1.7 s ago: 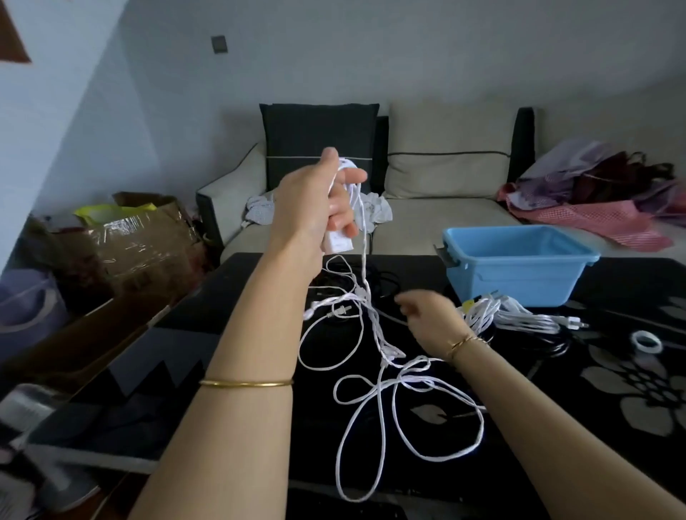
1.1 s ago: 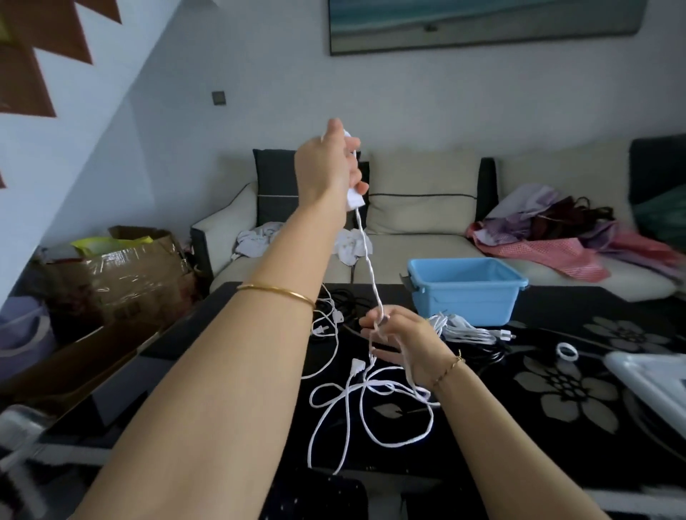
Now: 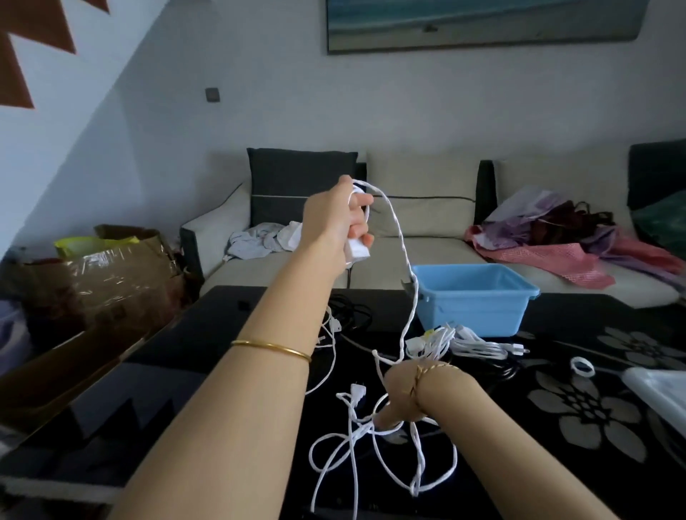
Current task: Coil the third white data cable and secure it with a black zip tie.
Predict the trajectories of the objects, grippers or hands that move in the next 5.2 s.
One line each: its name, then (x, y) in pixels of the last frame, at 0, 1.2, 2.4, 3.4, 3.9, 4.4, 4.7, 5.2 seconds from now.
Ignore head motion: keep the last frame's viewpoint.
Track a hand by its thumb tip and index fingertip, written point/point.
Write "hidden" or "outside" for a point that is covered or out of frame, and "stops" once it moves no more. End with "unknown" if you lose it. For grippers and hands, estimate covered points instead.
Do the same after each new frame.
white extension cable: (413, 284) (317, 295) (337, 316) (319, 307) (341, 321) (351, 313) (352, 312) (341, 302)
left hand: (352, 182)/(379, 204) (300, 254)/(328, 249) (339, 276)/(353, 302) (299, 265)/(307, 273) (309, 269)/(307, 284) (344, 292)/(339, 312) (351, 320)/(348, 333) (350, 274)/(347, 287)
right hand: (376, 419)/(405, 406) (342, 312)/(332, 327) (378, 311)/(375, 315) (335, 351)/(333, 372) (390, 279)/(330, 339) (396, 275)/(382, 292) (432, 287)/(418, 297) (361, 315)/(339, 309)

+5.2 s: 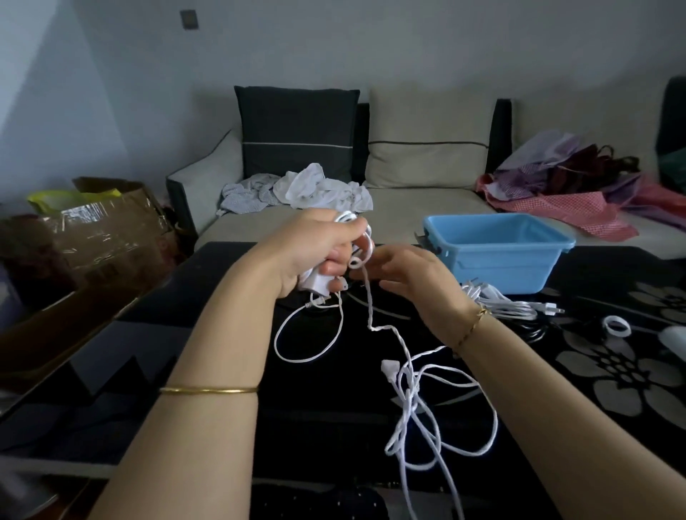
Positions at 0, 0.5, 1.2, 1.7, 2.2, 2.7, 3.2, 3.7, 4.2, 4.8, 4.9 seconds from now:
white extension cable: (354, 257) (434, 82) outside outside (360, 183) (345, 246) (341, 251) (363, 277) (355, 291) (339, 271) (342, 273)
left hand: (366, 222)/(362, 239) (435, 63)/(431, 119) unknown
right hand: (378, 273)/(352, 267) (468, 84)/(488, 103) outside outside (376, 204)/(369, 224) (353, 284)/(358, 299) (383, 292)/(366, 281) (385, 259)/(398, 273) (403, 269)/(403, 277) (371, 285)/(374, 302) (367, 290)/(381, 284)

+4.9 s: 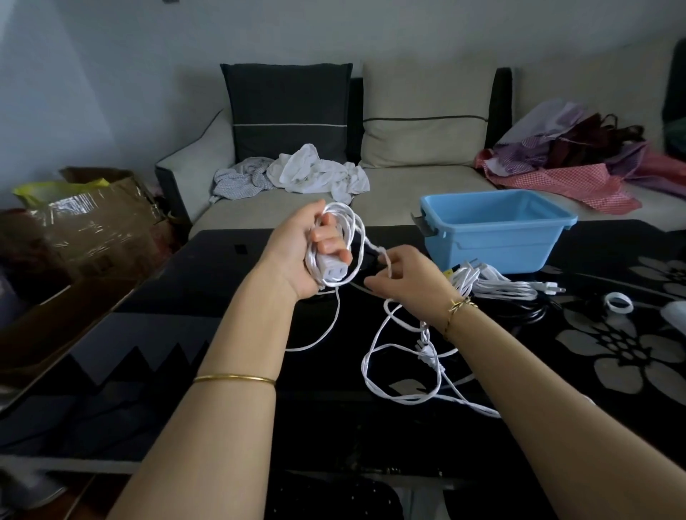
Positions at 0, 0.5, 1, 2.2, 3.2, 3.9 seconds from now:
white extension cable: (334, 261) (343, 273) (335, 261) (333, 237) (347, 232) (357, 167)
left hand: (330, 202)/(327, 220) (347, 206)/(343, 230) (341, 190)/(334, 215) (324, 175)/(316, 194) (337, 159)/(329, 181) (333, 52)/(322, 76)
right hand: (362, 277)/(375, 269) (378, 300)/(370, 291) (374, 249)/(378, 241) (392, 223)/(386, 232) (371, 280)/(378, 279) (410, 178)/(417, 183)

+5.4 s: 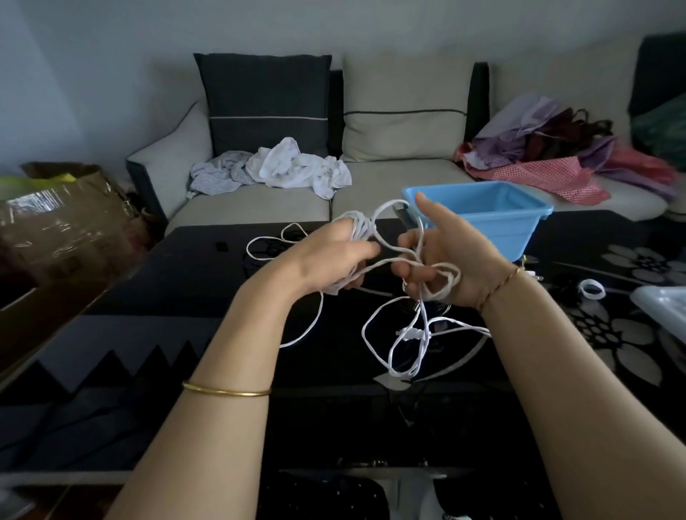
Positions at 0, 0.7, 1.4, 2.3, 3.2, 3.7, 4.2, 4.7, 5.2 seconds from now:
white extension cable: (361, 231) (323, 232) (314, 266) (308, 281) (300, 235) (320, 263) (320, 212) (318, 192) (336, 235)
left hand: (378, 246)/(370, 254) (309, 237)/(313, 235) (315, 233)/(324, 231) (316, 228)/(303, 243) (313, 176)/(316, 194) (354, 205)/(345, 242) (294, 154)/(336, 157) (335, 196)/(334, 232) (355, 257)/(330, 255)
right hand: (412, 192)/(404, 246) (387, 278)/(401, 310) (372, 247)/(361, 274) (452, 219)/(446, 234) (393, 287)/(408, 308) (399, 204)/(389, 221) (365, 291)/(359, 297) (385, 279)/(354, 266) (418, 239)/(417, 230)

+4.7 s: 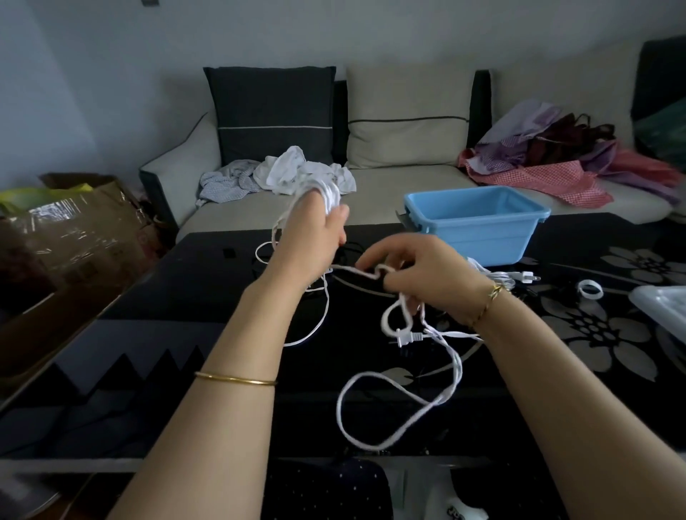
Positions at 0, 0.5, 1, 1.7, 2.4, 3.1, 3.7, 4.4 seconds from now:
white extension cable: (324, 198) (340, 238) (346, 267) (329, 240) (327, 228) (339, 205) (359, 59) outside
left hand: (339, 201)/(338, 235) (358, 258)/(335, 256) (365, 218)/(381, 261) (320, 175)/(342, 195) (318, 156)/(345, 177) (327, 117)/(368, 143) outside unknown
right hand: (386, 278)/(357, 266) (417, 241)/(416, 233) (398, 221)/(406, 241) (414, 241)/(408, 262) (389, 250)/(385, 268) (441, 177)/(432, 202) (487, 68)/(532, 83) (483, 32)/(472, 78)

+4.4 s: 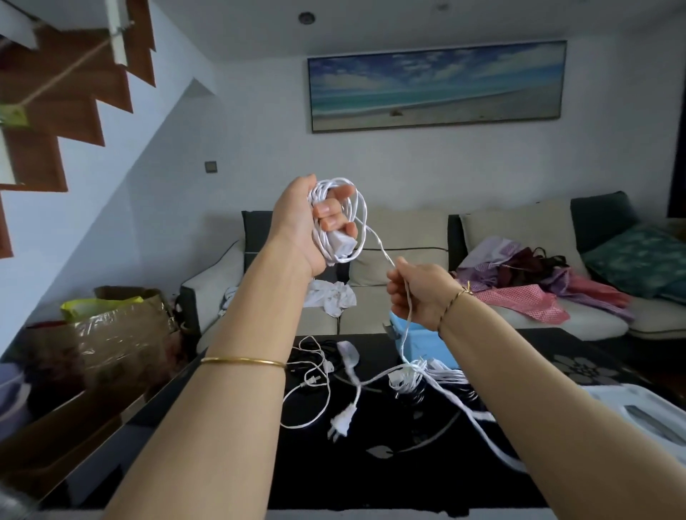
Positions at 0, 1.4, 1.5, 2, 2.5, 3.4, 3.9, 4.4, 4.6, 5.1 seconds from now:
white extension cable: (340, 234) (349, 217) (349, 220) (366, 321) (355, 305) (374, 304) (356, 339) (359, 376) (350, 378) (336, 343)
left hand: (321, 180)/(356, 189) (359, 206)/(359, 231) (367, 219)/(360, 245) (394, 308)/(386, 318) (357, 259)/(378, 281) (363, 263)/(388, 274) (356, 311)/(363, 322) (390, 355)/(381, 376) (371, 351)/(375, 367) (320, 313)/(343, 316)
right hand: (394, 257)/(387, 277) (363, 290)/(361, 312) (371, 291)/(369, 308) (384, 278)/(382, 278) (380, 315)/(388, 325) (400, 309)/(396, 318) (366, 375)/(368, 386) (383, 349)/(388, 346) (382, 350)/(379, 340) (369, 369)/(366, 382)

